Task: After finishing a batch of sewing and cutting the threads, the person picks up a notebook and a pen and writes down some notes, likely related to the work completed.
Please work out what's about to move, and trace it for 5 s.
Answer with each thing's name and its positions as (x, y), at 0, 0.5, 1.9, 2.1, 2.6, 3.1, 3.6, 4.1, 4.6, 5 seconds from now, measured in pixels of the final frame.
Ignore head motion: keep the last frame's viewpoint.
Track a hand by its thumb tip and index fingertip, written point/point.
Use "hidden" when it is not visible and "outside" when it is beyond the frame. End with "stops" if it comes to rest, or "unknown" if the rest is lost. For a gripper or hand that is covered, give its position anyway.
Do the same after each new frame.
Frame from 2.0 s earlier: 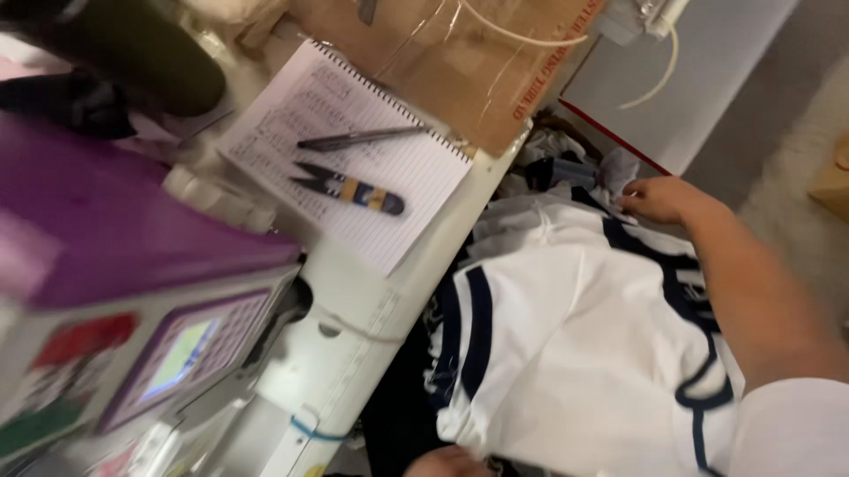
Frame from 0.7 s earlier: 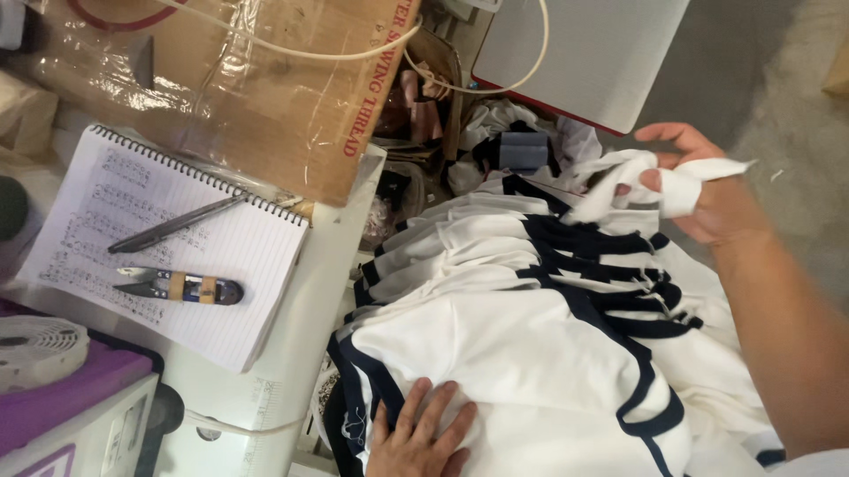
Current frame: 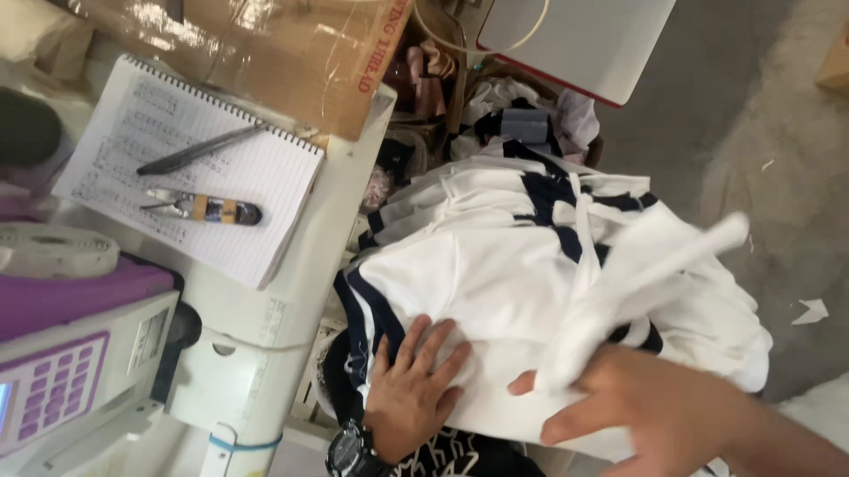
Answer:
white fabric tie strip: (624, 278) (592, 303) (592, 303) (592, 303) (592, 303) (592, 303) (592, 303) (592, 303) (695, 87) hidden
left hand: (461, 396)/(468, 352) (460, 400)/(460, 366) (533, 441)/(560, 403) (525, 443)/(549, 408) (496, 465)/(513, 419) outside/(462, 426) (441, 465)/(431, 415) (434, 467)/(426, 418) (442, 462)/(430, 421) (431, 469)/(423, 426)
right hand: outside/(548, 446) (546, 440)/(551, 411) (581, 437)/(588, 418) (545, 465)/(545, 444) (565, 437)/(574, 399) (549, 446)/(559, 405) (548, 437)/(564, 396) (566, 409)/(599, 369) (719, 113)/(827, 52) (647, 369)/(658, 336)

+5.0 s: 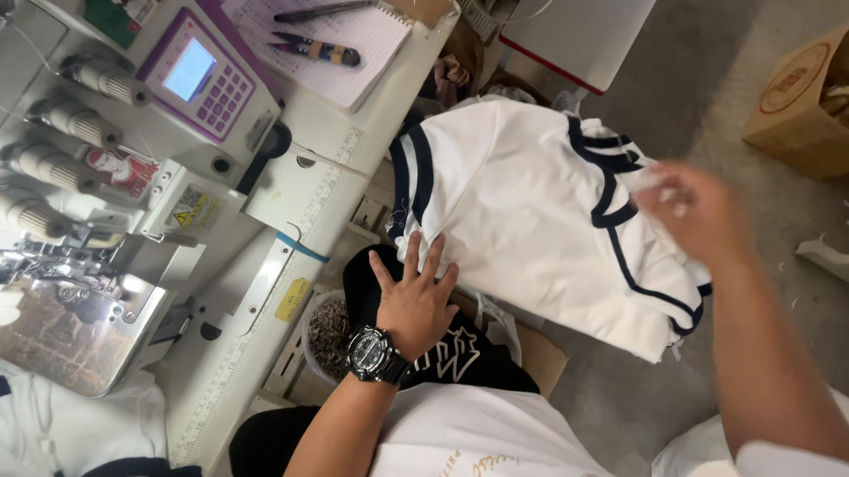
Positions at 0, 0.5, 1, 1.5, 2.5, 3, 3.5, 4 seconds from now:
left hand: (456, 316)/(454, 273) (404, 352)/(402, 310) (388, 374)/(383, 339) (392, 381)/(387, 348) outside outside outside outside
right hand: (637, 207)/(644, 185) (505, 335)/(516, 326) (545, 327)/(556, 324) (528, 347)/(537, 352) (490, 346)/(484, 340) (464, 340)/(467, 331) unknown

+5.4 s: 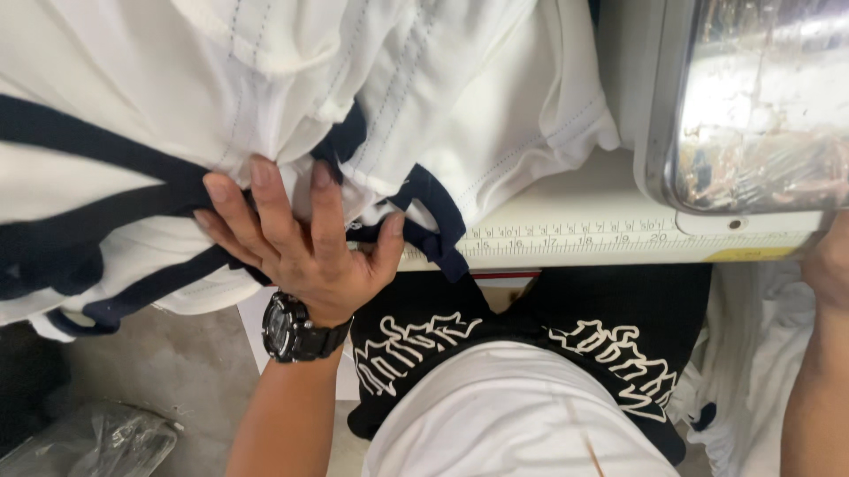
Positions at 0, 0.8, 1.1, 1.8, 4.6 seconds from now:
left hand: (399, 226)/(325, 176) (408, 215)/(332, 162) (400, 222)/(330, 172) (395, 227)/(322, 180) (256, 99)/(186, 22)
right hand: (821, 201)/(824, 232) outside outside outside outside

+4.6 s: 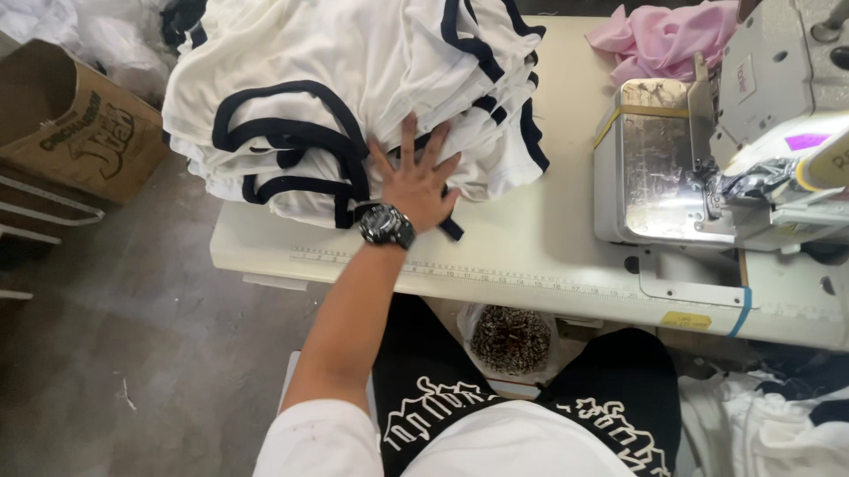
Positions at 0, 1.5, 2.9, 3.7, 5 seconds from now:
spiral notebook: hidden (503, 269) (473, 281) (584, 250) (529, 285)
black pen: hidden hidden hidden (654, 341) (625, 294)
left hand: (460, 193)/(460, 161) (487, 266)/(543, 265) (494, 243)/(553, 250) (529, 287)/(538, 278) (485, 286)/(480, 271)
right hand: (822, 337)/(815, 333) (517, 411)/(531, 356) (522, 431)/(537, 390) (601, 342)/(617, 366) (583, 294)/(581, 302)

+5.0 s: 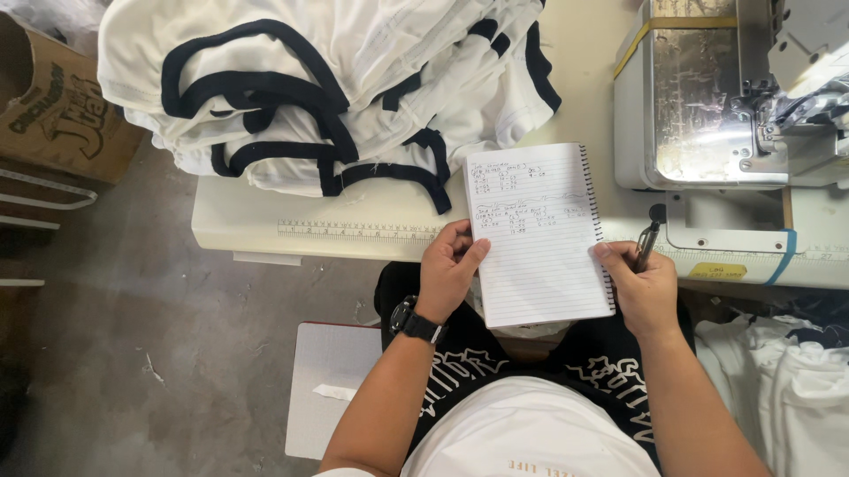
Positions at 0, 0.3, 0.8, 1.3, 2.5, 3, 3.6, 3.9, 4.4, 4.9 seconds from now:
spiral notebook: (537, 236) (536, 237) (539, 236) (537, 238) (540, 236) (553, 238) (591, 233) (573, 224) (543, 250) (556, 248)
black pen: (646, 246) (646, 246) (647, 248) (645, 248) (654, 237) (680, 241) (713, 266) (497, 313) (621, 316) (652, 263)
left hand: (487, 248)/(481, 231) (484, 247)/(479, 232) (483, 248)/(479, 233) (481, 249)/(477, 233) (487, 260)/(480, 236) (496, 262)/(491, 239) (493, 265)/(494, 248) (452, 249)/(495, 236) (496, 260)/(486, 222) (512, 263)/(500, 229)
right hand: (598, 249)/(596, 259) (599, 250)/(596, 258) (599, 252)/(597, 258) (597, 254)/(596, 258) (601, 254)/(605, 254) (613, 252)/(617, 255) (630, 294)/(657, 269) (518, 325)/(524, 297) (598, 332)/(598, 318) (626, 280)/(609, 271)

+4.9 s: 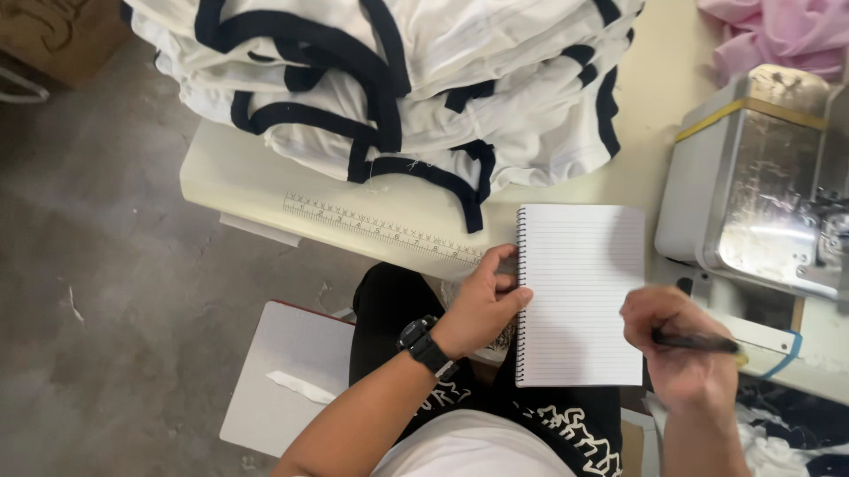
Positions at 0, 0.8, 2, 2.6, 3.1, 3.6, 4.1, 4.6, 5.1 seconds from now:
spiral notebook: (580, 294) (582, 273) (581, 233) (579, 230) (578, 226) (578, 228) (577, 225) (583, 232) (584, 235)
black pen: (692, 342) (626, 243) (600, 261) (592, 258) (589, 256) (595, 265) (593, 255) (600, 254) (607, 256)
left hand: (531, 298)/(523, 258) (544, 232)/(539, 220) (533, 216)/(545, 224) (525, 215)/(527, 222) (521, 216)/(518, 221) (524, 219)/(518, 225) (524, 219)/(520, 222) (523, 222)/(523, 230) (535, 221)/(539, 229)
right hand: (663, 353)/(640, 336) (694, 228)/(607, 254) (559, 245)/(568, 255) (551, 242)/(567, 250) (551, 238)/(564, 252) (557, 246)/(568, 260) (561, 234)/(576, 261) (570, 236)/(574, 258) (571, 237)/(586, 252)

